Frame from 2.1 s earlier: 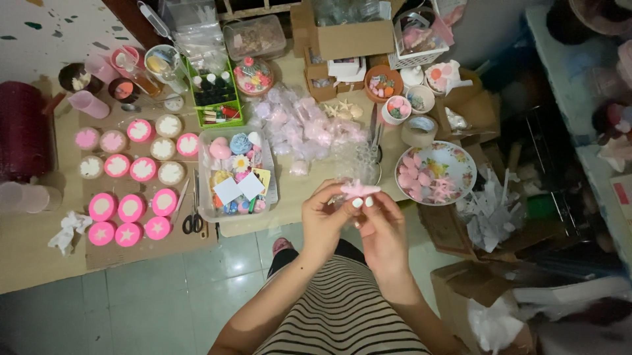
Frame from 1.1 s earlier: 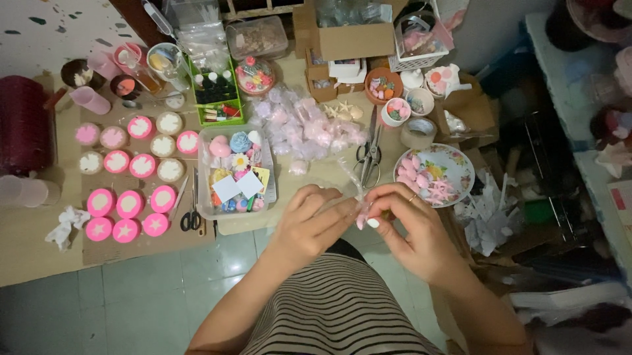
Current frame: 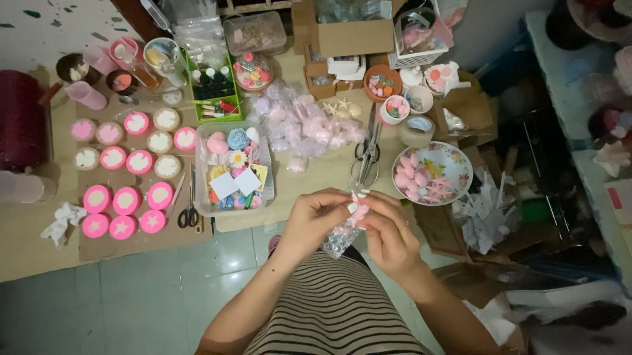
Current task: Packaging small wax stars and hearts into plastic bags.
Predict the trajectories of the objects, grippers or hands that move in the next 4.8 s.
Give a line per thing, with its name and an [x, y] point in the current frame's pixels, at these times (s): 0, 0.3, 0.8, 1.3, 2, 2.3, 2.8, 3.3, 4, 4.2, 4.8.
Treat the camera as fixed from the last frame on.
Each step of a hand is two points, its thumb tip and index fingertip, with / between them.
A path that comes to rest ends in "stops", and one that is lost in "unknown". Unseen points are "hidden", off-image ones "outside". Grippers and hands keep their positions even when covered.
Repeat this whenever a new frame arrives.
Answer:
pink wax starfish: [358, 210] [357, 207] [354, 206] [348, 205] [354, 213] [370, 197] [355, 203] [342, 192] [334, 187] stops
clear bubble wrap strip: [342, 235] [340, 235] [339, 236] [332, 227] [339, 220] [337, 197] [340, 182] [339, 209] [336, 203] [334, 204] [331, 216]
left hand: [349, 211]/[357, 204] [347, 213]/[354, 202] [348, 214]/[355, 199] [341, 212]/[348, 199] [348, 215]/[353, 210] [333, 200]/[339, 187] [328, 206]/[338, 172] [329, 215]/[327, 162] [330, 214]/[325, 161] [328, 214]/[324, 161] [333, 202]/[323, 157]
right hand: [365, 216]/[363, 215] [366, 210]/[369, 209] [362, 206]/[366, 201] [371, 209]/[372, 196] [374, 211]/[369, 203] [390, 198]/[389, 190] [376, 201]/[372, 189] [367, 185]/[359, 185] [359, 188]/[355, 187] [357, 188]/[354, 184] [351, 171]/[348, 161]

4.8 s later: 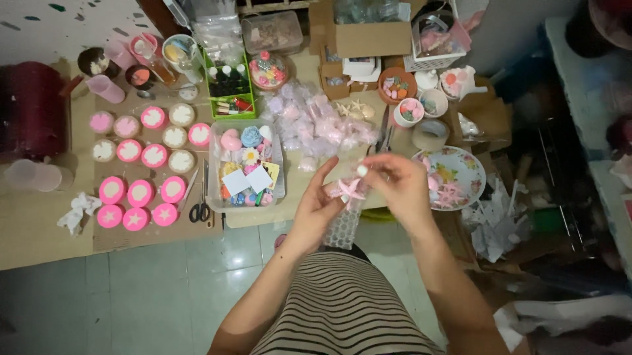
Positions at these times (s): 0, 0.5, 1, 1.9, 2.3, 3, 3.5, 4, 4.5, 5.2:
pink wax starfish: [350, 190] [342, 187] [345, 191] [339, 199] [284, 177] [227, 184] [268, 189] [322, 217] [336, 222] [354, 224]
clear bubble wrap strip: [344, 217] [340, 215] [345, 194] [339, 199] [284, 177] [227, 184] [268, 189] [322, 217] [336, 222] [357, 228]
left hand: [346, 203]/[337, 157] [334, 203]/[331, 158] [339, 198]/[351, 170] [332, 191]/[335, 183] [278, 182]/[277, 176] [217, 187]/[218, 185] [253, 187]/[258, 173] [321, 200]/[328, 194] [334, 203]/[340, 200] [352, 237]/[357, 217]
right hand: [365, 173]/[363, 163] [362, 209]/[346, 196] [358, 203]/[361, 198] [347, 190]/[350, 174] [327, 205]/[326, 209] [295, 224]/[297, 227] [317, 208]/[324, 205] [341, 221]/[357, 212] [346, 222]/[358, 212] [374, 214]/[387, 201]

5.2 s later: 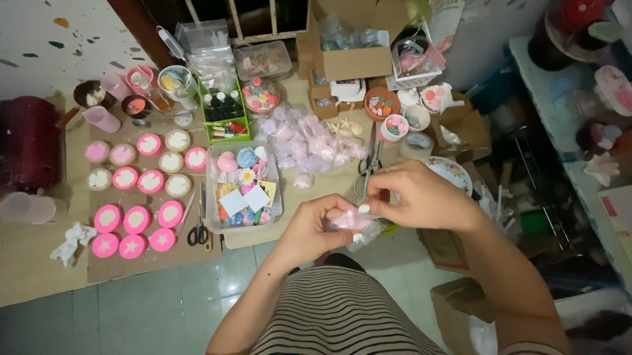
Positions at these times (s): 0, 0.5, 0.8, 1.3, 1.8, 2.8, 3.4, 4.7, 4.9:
pink wax starfish: [353, 223] [357, 216] [359, 217] [359, 229] [353, 206] [349, 138] [340, 148] stops
clear bubble wrap strip: [355, 227] [360, 219] [361, 220] [361, 231] [351, 206] [349, 138] [340, 148] stops
pile of wrapped wax shapes: [308, 141] [308, 141] [308, 141] [308, 141] [308, 141] [308, 141] [293, 132] [296, 143] [296, 143]
left hand: [352, 237]/[355, 218] [358, 228]/[357, 204] [360, 229]/[355, 204] [362, 238]/[359, 209] [357, 215]/[346, 184] [251, 234]/[232, 228] [254, 230]/[240, 228] [265, 243]/[252, 240] [265, 249]/[251, 247]
right hand: [370, 211]/[382, 199] [369, 203]/[375, 202] [366, 209]/[369, 213] [371, 222]/[358, 218] [366, 207]/[368, 194] [320, 139]/[323, 133] [311, 154]/[322, 138] [332, 133]/[333, 109] [330, 134]/[328, 113]

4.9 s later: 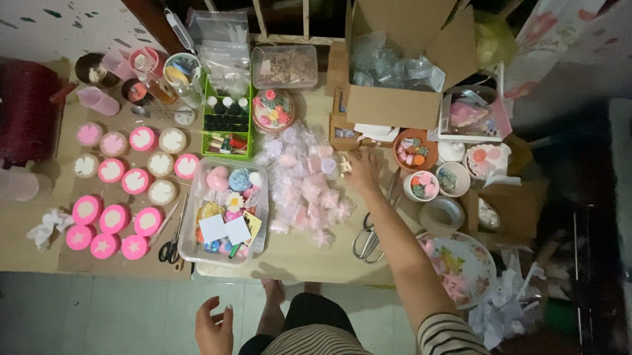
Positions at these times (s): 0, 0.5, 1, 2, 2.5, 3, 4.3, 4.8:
cream wax starfish: [345, 166] [343, 172] [351, 167] [450, 245] [452, 253] stops
cream wax seashell: [360, 186] [360, 186] [360, 186] [360, 186] [360, 186] [355, 192] [486, 274] [496, 282]
left hand: [229, 307]/[216, 300] [232, 311]/[218, 301] [228, 317]/[215, 307] [264, 296]/[257, 282] [256, 311]/[248, 297] [227, 335]/[217, 324] [237, 322]/[231, 310] [241, 324]/[234, 311]
right hand: [345, 177]/[350, 151] [344, 182]/[350, 163] [353, 177]/[357, 166] [454, 257]/[460, 248] [374, 218]/[382, 210] [349, 197]/[357, 185] [482, 281]/[488, 261] [390, 214]/[390, 203]

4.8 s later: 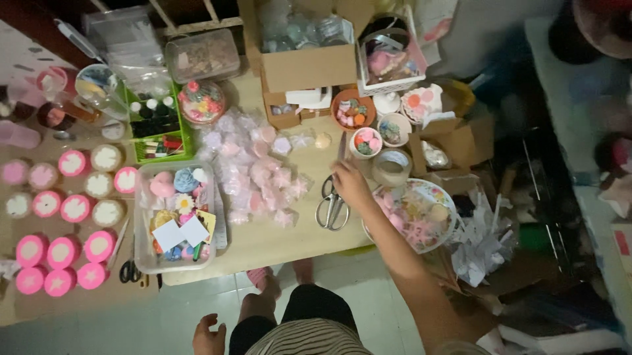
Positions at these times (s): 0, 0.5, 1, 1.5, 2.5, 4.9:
cream wax seashell: [322, 141] [324, 149] [395, 192] [445, 231] [440, 218] hidden
roll of tape: [392, 167] [392, 167] [392, 167] [392, 167] [392, 167] [231, 83]
left hand: [224, 325]/[215, 316] [221, 330]/[207, 324] [217, 315]/[205, 308] [219, 315]/[210, 304] [222, 318]/[215, 308] unknown
right hand: [337, 177]/[333, 167] [328, 156]/[328, 140] [395, 205]/[404, 189] [442, 233]/[450, 223] [438, 213]/[447, 197] [224, 89]/[228, 71]

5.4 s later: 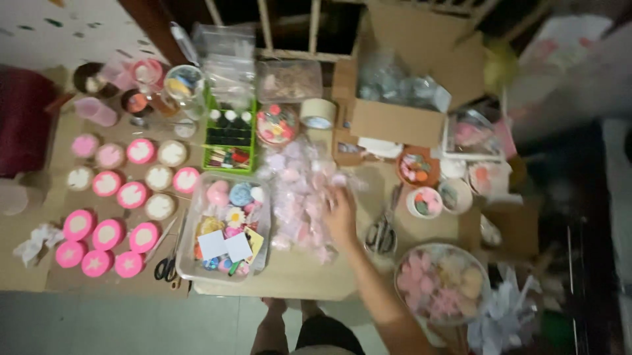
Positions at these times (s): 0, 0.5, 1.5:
floral plate of wax shapes: [441, 283] [438, 290] [414, 283]
right hand: [326, 200]/[330, 184] [460, 325]/[458, 320] [412, 279]/[417, 274]

